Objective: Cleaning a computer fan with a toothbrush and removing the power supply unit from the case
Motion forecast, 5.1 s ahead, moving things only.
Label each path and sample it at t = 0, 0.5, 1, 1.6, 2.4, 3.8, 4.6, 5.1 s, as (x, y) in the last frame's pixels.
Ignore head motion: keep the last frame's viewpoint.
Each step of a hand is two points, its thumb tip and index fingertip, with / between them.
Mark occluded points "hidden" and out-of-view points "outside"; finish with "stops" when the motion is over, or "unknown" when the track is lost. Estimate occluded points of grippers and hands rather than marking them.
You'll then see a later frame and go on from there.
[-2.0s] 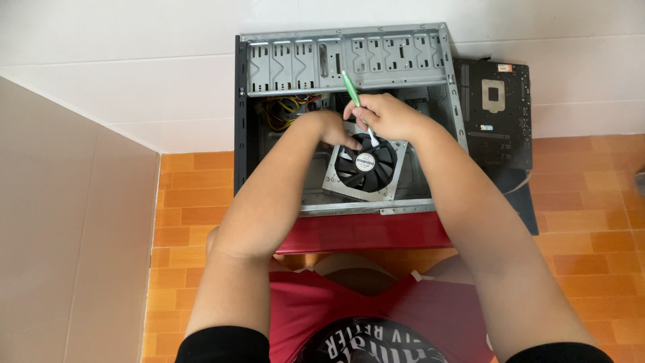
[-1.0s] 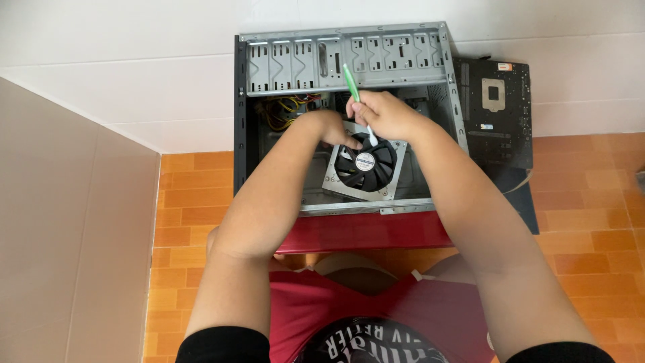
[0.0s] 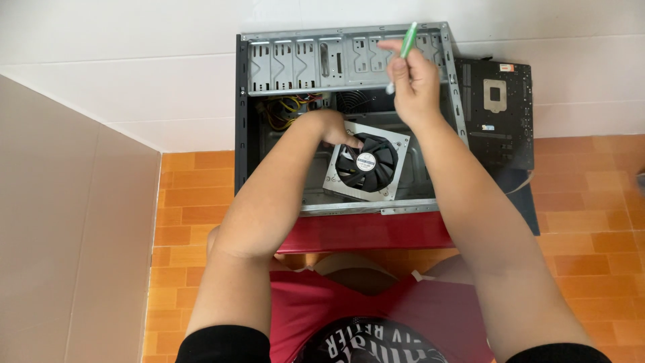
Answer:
gray power supply unit with black fan: (366, 162) (366, 161) (366, 162) (367, 162) (360, 160) (348, 158) (346, 160) (342, 155)
left hand: (365, 149)/(338, 135) (363, 147)/(335, 139) (364, 147)/(338, 135) (354, 146)/(339, 148) (356, 156)/(338, 146) (342, 136)/(327, 118) (354, 121)/(330, 110) (347, 117)/(327, 102)
right hand: (393, 56)/(380, 50) (395, 64)/(379, 39) (393, 71)/(374, 53) (383, 73)/(367, 73) (361, 112)/(369, 114) (358, 126)/(363, 137) (352, 124)/(354, 140) (355, 118)/(355, 139)

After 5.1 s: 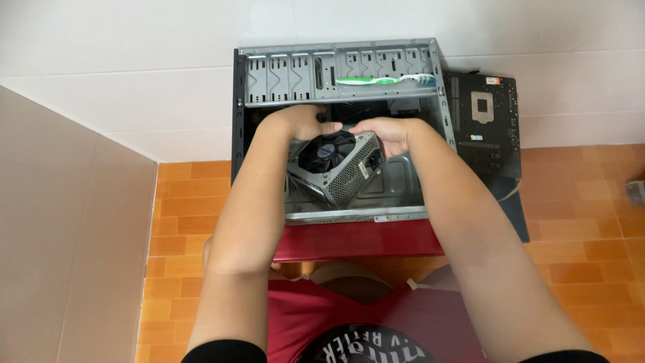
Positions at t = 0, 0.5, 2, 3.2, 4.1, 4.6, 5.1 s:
gray power supply unit with black fan: (337, 166) (334, 160) (338, 148) (343, 157) (351, 162) (346, 159) (342, 157)
left hand: (341, 129)/(323, 116) (336, 123)/(320, 116) (311, 182)/(314, 126) (314, 179)/(345, 139) (322, 181)/(346, 146) (291, 127)/(281, 105) (268, 113)/(244, 87)
right hand: (350, 131)/(350, 151) (353, 122)/(349, 145) (355, 113)/(349, 137) (332, 104)/(337, 137) (325, 144)/(337, 138) stops

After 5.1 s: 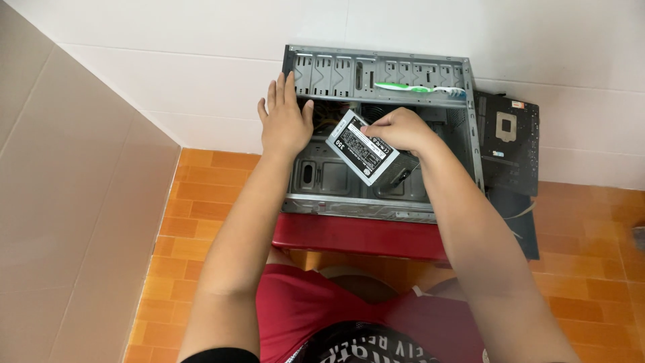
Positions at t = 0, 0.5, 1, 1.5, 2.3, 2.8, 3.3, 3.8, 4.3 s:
gray power supply unit with black fan: (372, 152) (344, 146) (340, 143) (333, 141) (322, 141) (326, 140) (329, 140) (327, 138) (322, 140)
left hand: (309, 103)/(290, 77) (298, 94)/(280, 71) (317, 105)/(309, 115) (344, 148)/(307, 108) (343, 160)/(303, 105) (347, 169)/(308, 109) (342, 169)/(310, 107) (345, 170)/(317, 113) (339, 178)/(314, 122)
right hand: (359, 133)/(365, 135) (346, 116)/(350, 125) (344, 116)/(347, 127) (341, 115)/(344, 128) (332, 113)/(332, 127) (332, 122)/(348, 134) (332, 107)/(329, 140) (335, 117)/(325, 137) (328, 115)/(316, 138)

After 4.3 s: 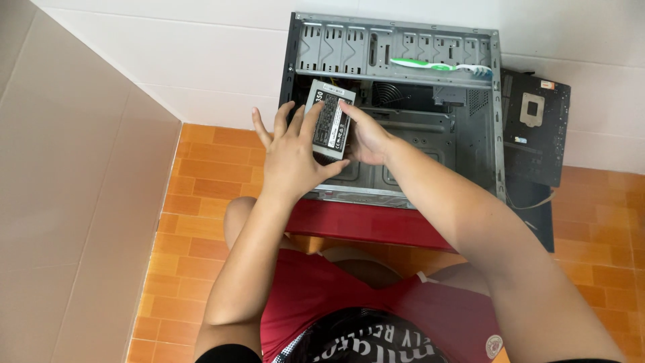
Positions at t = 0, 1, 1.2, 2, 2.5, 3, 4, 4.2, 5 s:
gray power supply unit with black fan: (329, 123) (305, 143) (304, 146) (305, 153) stops
left hand: (346, 166)/(320, 104) (295, 184)/(301, 170) (288, 212)/(289, 204) (354, 286)/(355, 275) (357, 282)/(354, 279) (369, 289)/(369, 289) (395, 278)/(378, 285) (390, 263)/(375, 280) (310, 216)/(301, 199)
right hand: (336, 96)/(322, 119) (314, 127)/(324, 118) (312, 131)/(323, 120) (299, 155)/(293, 110) (292, 183)/(293, 119) (294, 170)/(294, 120) (299, 157)/(296, 120) (301, 157)/(299, 119) (290, 201)/(285, 119)

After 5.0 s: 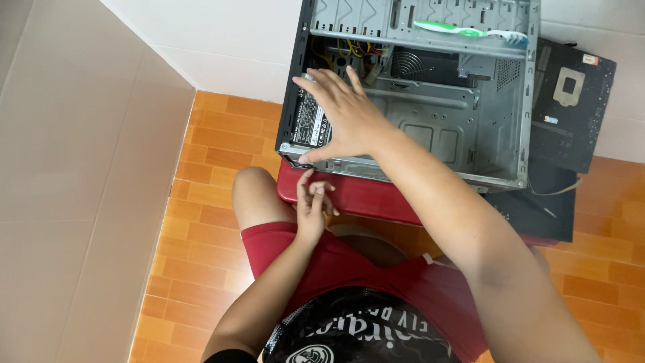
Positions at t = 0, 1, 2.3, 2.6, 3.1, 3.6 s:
right hand: (296, 167)/(296, 81) (287, 165)/(284, 74) (298, 165)/(287, 85) stops

